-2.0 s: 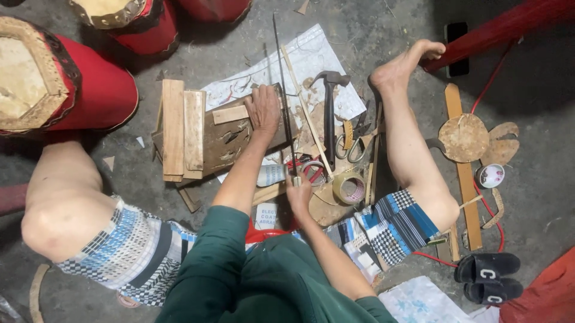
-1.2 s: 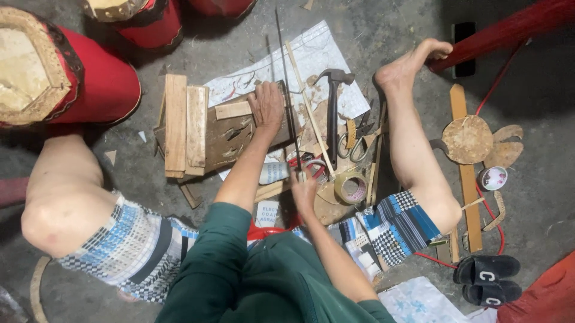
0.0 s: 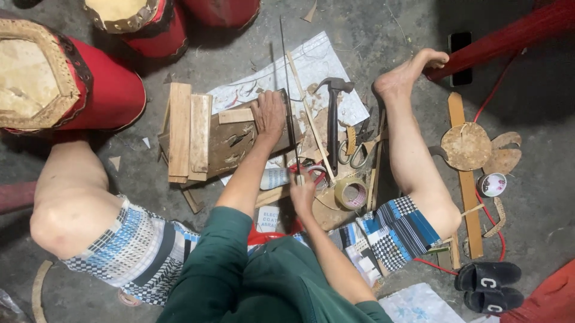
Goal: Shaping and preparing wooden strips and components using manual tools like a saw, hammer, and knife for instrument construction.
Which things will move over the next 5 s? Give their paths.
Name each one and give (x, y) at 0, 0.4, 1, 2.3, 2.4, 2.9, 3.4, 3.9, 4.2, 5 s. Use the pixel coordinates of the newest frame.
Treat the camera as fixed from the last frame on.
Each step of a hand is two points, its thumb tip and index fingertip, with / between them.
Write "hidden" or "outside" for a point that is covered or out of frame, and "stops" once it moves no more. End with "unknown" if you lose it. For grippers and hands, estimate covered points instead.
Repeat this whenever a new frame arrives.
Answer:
hand saw: (290, 105) (292, 107) (291, 103) (291, 92) (291, 113) (293, 115) (293, 116) (291, 114) (290, 94) (294, 112)
right hand: (292, 170)/(296, 168) (291, 176)/(297, 174) (294, 170)/(298, 167) (290, 166)/(295, 165) (289, 179)/(295, 178) (288, 186)/(293, 184) (292, 188)/(297, 183) (293, 180)/(297, 176) (289, 166)/(295, 163) (292, 185)/(297, 182)

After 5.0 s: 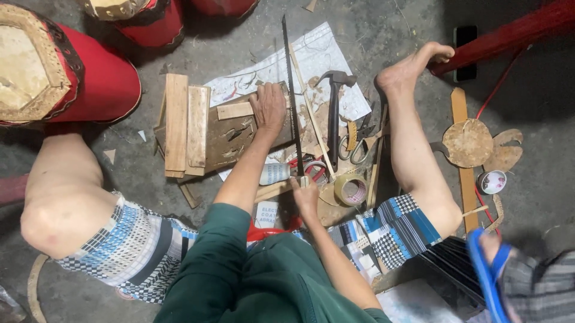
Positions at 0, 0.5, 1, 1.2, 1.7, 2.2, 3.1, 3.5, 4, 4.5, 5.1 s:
hand saw: (294, 105) (291, 94) (292, 104) (289, 83) (290, 106) (294, 106) (345, 94) (340, 99) (326, 95) (298, 93) (296, 90)
left hand: (279, 91)/(278, 93) (279, 90)/(277, 92) (279, 93)/(277, 94) (279, 94)/(277, 94) (279, 91)/(276, 93) (281, 109)/(280, 95) (279, 110)/(282, 102) (276, 110)/(277, 112) (288, 98)/(286, 91) (288, 88)/(283, 91) (284, 87)/(283, 90)
right hand: (291, 179)/(296, 176) (291, 169)/(297, 166) (289, 172)/(295, 170) (288, 157)/(293, 155) (290, 179)/(295, 175) (293, 181)/(299, 177) (313, 168)/(317, 166) (312, 167)/(317, 165) (304, 168)/(309, 163) (296, 168)/(300, 161) (294, 162)/(298, 158)

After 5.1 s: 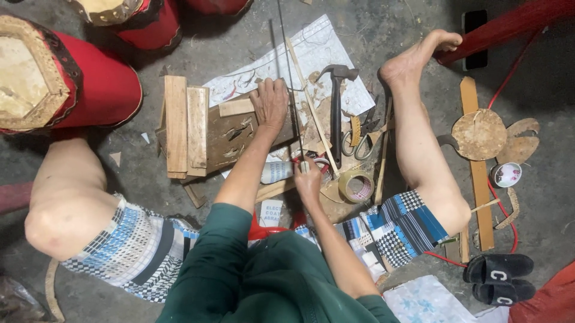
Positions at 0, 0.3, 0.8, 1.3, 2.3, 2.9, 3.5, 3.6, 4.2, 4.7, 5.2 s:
hand saw: (292, 88) (290, 73) (289, 83) (292, 90) (354, 93) stops
short wooden strip: (255, 105) (254, 102) (254, 106) (254, 105) (256, 104) (256, 106) (259, 104) (259, 103) (252, 104) (246, 96) (243, 96)
long-handled hooked knife: (447, 140) (447, 140) (447, 140) (447, 140) (447, 140) (447, 140) (407, 211) (415, 225) (358, 171) (311, 156) (307, 155)
left hand: (281, 85)/(279, 88) (281, 86)/(279, 88) (280, 87)/(278, 88) (280, 88)/(277, 88) (278, 88)/(276, 90) (275, 90)/(272, 92) (282, 89)/(278, 89) (282, 87)/(277, 90) (270, 90)/(272, 88) (267, 86)/(271, 82) (269, 86)/(272, 82)
right hand: (295, 162)/(299, 157) (293, 153)/(298, 153) (293, 157)/(298, 156) (294, 164)/(298, 163) (320, 156)/(347, 147) (444, 223)/(461, 217) (403, 209)/(415, 211) (412, 219)/(420, 220) (356, 178)/(354, 170) (302, 155)/(305, 158) (298, 156)/(302, 159)

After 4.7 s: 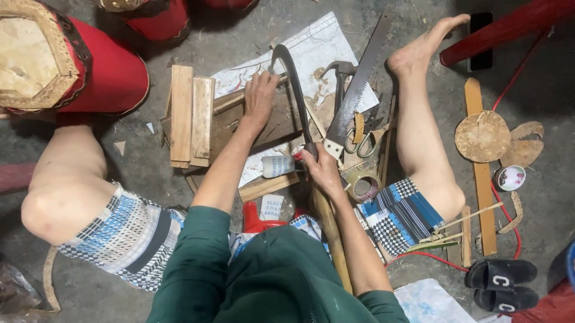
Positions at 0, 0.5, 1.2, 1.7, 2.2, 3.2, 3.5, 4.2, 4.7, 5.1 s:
right hand: (303, 152)/(306, 156) (299, 153)/(303, 157) (297, 155)/(308, 149) (299, 156)/(307, 152) (299, 159)/(310, 153) (300, 158)/(310, 152) (300, 156)/(308, 155) (299, 153)/(309, 149) (298, 149)/(309, 146) (300, 150)/(311, 142)

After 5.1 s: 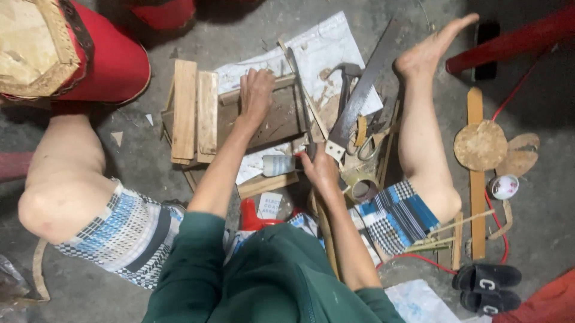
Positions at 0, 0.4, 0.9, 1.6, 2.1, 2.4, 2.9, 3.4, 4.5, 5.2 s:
long-handled hooked knife: (313, 153) (320, 163) (328, 173) (328, 172) (318, 168) (323, 166) (316, 161) (315, 163) (326, 157) (316, 158)
left hand: (275, 82)/(272, 84) (283, 86)/(279, 85) (277, 89)/(281, 83) (279, 94)/(279, 89) (280, 91)/(277, 93) (278, 91)/(276, 93) (277, 90)/(277, 90) (273, 88)/(276, 89) (273, 87)/(275, 89) (277, 90)/(273, 84)
right hand: (303, 158)/(314, 150) (306, 166)/(316, 163) (317, 177)/(325, 175) (318, 174)/(324, 174) (307, 173)/(316, 170) (309, 172)/(317, 168) (303, 165)/(310, 163) (302, 166)/(312, 162) (311, 162)/(321, 156) (305, 160)/(312, 158)

